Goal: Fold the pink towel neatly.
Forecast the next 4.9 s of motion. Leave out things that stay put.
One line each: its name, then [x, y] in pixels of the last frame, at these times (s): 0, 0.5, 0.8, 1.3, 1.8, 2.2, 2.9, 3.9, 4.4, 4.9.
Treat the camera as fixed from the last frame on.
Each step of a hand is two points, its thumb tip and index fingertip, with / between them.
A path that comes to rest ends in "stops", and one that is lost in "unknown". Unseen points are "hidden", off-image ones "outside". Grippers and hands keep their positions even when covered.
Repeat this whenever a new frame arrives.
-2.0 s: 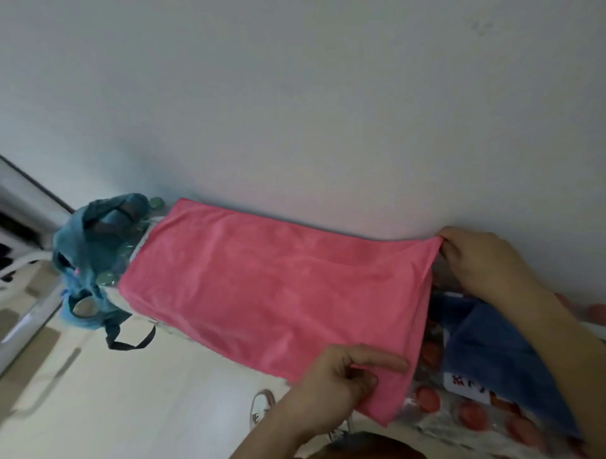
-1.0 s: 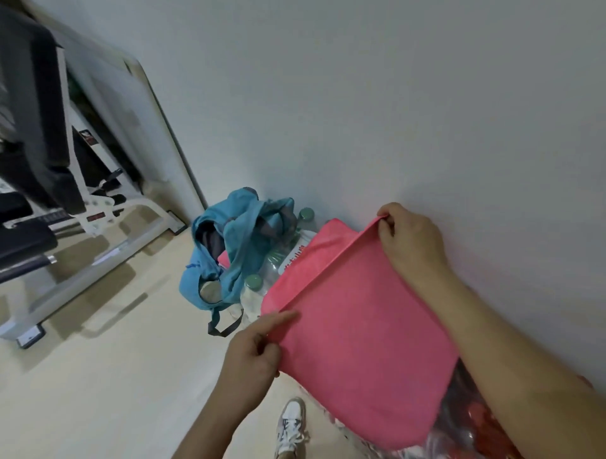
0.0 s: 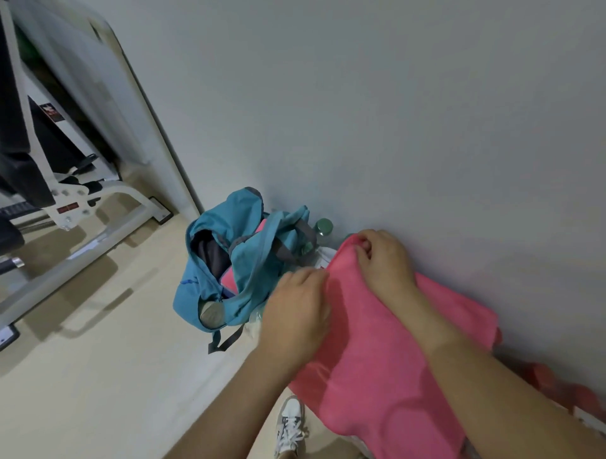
pink towel: [383, 350] [387, 344] [387, 342] [395, 355] [393, 367] [393, 370] [424, 373] outside [501, 452] [494, 440]
left hand: [317, 293]/[323, 295] [356, 248]/[360, 243] [365, 253]/[369, 248] [385, 259]/[392, 252] [378, 256]/[381, 247] [373, 250]/[384, 250] [354, 237]/[384, 221] outside [456, 307]/[473, 309] [463, 298]/[467, 300]
right hand: [361, 248]/[357, 240] [371, 239]/[366, 228] [364, 243]/[358, 243] [399, 245]/[398, 245] [380, 266]/[379, 247] [374, 278]/[381, 254] [577, 364]/[581, 359] outside outside outside

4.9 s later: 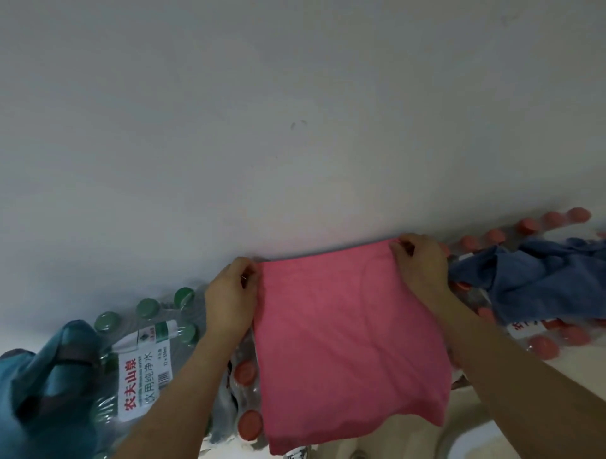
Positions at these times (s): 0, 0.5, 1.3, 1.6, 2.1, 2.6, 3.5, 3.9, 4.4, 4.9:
pink towel: [346, 343] [345, 345] [382, 362] [401, 356] [411, 342] [446, 333] [358, 331] [323, 348] [293, 352] [295, 357]
left hand: [254, 273]/[257, 271] [262, 283]/[283, 274] [386, 263]/[388, 253] [398, 256]/[398, 250] [380, 281]/[362, 267] [458, 250]/[406, 255] [273, 392]/[265, 417] [234, 374]/[235, 378] [193, 361]/[190, 347] [339, 304]/[332, 293]
right hand: [397, 245]/[397, 246] [395, 250]/[391, 244] [393, 261]/[403, 258] [401, 261]/[411, 258] [425, 270]/[442, 250] [459, 238]/[481, 218] [271, 301]/[253, 296] [227, 329]/[210, 325] [343, 281]/[334, 274] [351, 281]/[351, 274]

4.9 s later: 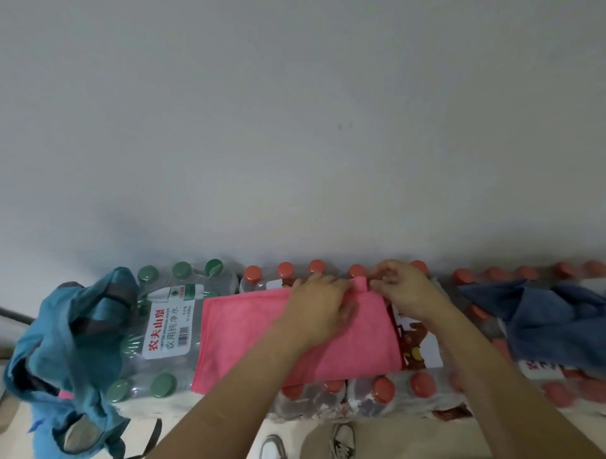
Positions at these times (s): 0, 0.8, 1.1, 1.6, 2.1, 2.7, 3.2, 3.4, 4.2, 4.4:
pink towel: [301, 341] [314, 342] [312, 339] [313, 334] [318, 331] [331, 337] [362, 336] [361, 334] [351, 331] [352, 331]
left hand: [351, 301]/[346, 291] [340, 320]/[365, 312] [352, 322]/[371, 315] [361, 284]/[369, 284] [370, 280]/[379, 279] [384, 285]/[383, 283] [406, 279]/[402, 274] [396, 270]/[398, 266] [289, 311]/[291, 302] [295, 311]/[283, 310]
right hand: [367, 283]/[369, 277] [373, 317]/[381, 327] [374, 311]/[385, 328] [394, 317]/[387, 324] [388, 328]/[407, 344] [419, 337]/[421, 340] [437, 314]/[465, 341] [430, 317]/[457, 343] [396, 297]/[393, 271] [386, 311]/[388, 267]

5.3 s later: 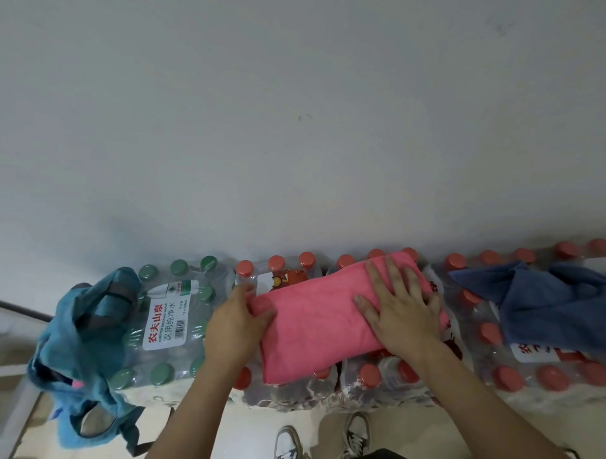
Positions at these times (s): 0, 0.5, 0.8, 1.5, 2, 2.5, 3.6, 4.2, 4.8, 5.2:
pink towel: [341, 317] [339, 316] [297, 317] [210, 313] [242, 308] [259, 315] [268, 344] [271, 344] [266, 349] [268, 317]
left hand: [271, 304]/[251, 284] [286, 321]/[258, 282] [240, 329]/[239, 288] [157, 329]/[153, 275] [212, 304]/[232, 270] [263, 284]/[273, 277] [250, 294]/[248, 297] [247, 293]/[245, 300] [240, 303]/[242, 293] [231, 281]/[246, 261]
right hand: [358, 294]/[371, 258] [357, 292]/[370, 259] [309, 293]/[324, 258] [184, 320]/[201, 289] [218, 309]/[215, 286] [286, 319]/[288, 314] [295, 297]/[299, 295] [296, 303]/[299, 289] [291, 317]/[291, 307] [291, 290]/[302, 278]

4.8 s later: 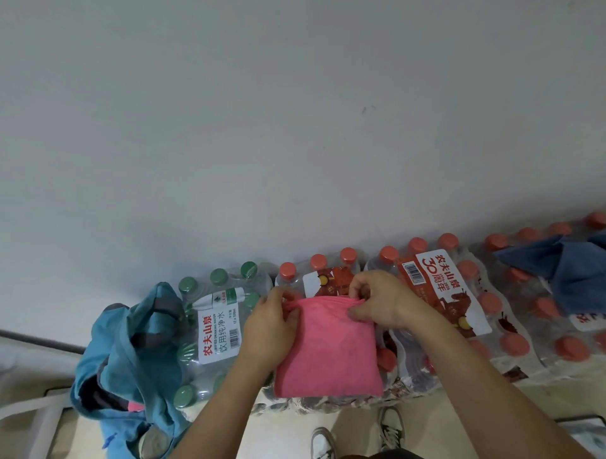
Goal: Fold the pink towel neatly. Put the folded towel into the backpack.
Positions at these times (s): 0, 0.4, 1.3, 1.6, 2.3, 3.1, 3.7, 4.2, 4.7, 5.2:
pink towel: [329, 347] [328, 315] [323, 309] [317, 310] [322, 325] [328, 329] [323, 323] [339, 307] [288, 396] outside
left hand: [294, 305]/[293, 294] [284, 283]/[295, 262] [307, 298]/[310, 269] [322, 359]/[319, 328] [310, 355]/[321, 339] [301, 306]/[289, 312] [316, 358]/[325, 317] [328, 308]/[326, 296] [294, 378]/[286, 317] outside
right hand: [350, 313]/[350, 302] [347, 285]/[358, 273] [326, 323]/[324, 281] [334, 295]/[327, 270] [358, 346]/[345, 337] [354, 310]/[360, 308] [343, 315]/[352, 307] [339, 316]/[341, 295] [303, 375]/[297, 337] outside

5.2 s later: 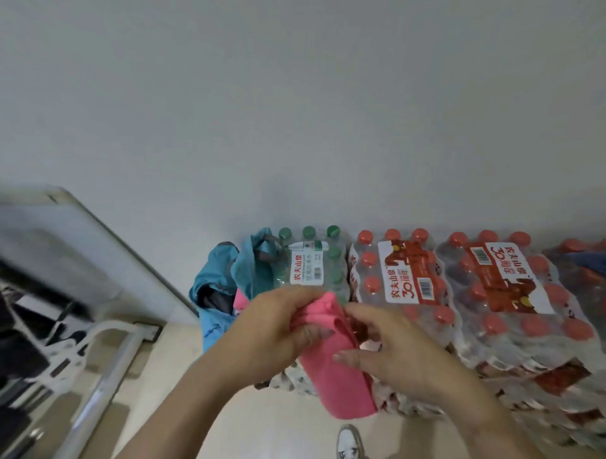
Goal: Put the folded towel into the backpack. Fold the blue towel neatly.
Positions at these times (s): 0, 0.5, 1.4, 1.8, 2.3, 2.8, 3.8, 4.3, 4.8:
pink towel: [333, 355] [183, 347] [233, 259] [242, 265] [243, 272] [238, 270] [201, 245] hidden hidden
turquoise backpack: [230, 284] [230, 284] [211, 285] [212, 281] [209, 277] [213, 275] [177, 252] hidden hidden
left hand: [329, 331]/[336, 307] [189, 367]/[184, 323] [250, 278]/[252, 242] [260, 259]/[261, 246] [258, 293]/[266, 263] [257, 286]/[259, 254] [270, 249]/[288, 251] [534, 349]/[577, 354] outside
right hand: [329, 355]/[321, 318] [197, 337]/[205, 314] [270, 230]/[274, 231] [264, 250]/[268, 240] [276, 243]/[268, 246] [291, 246]/[284, 247] [315, 258]/[315, 243] outside outside

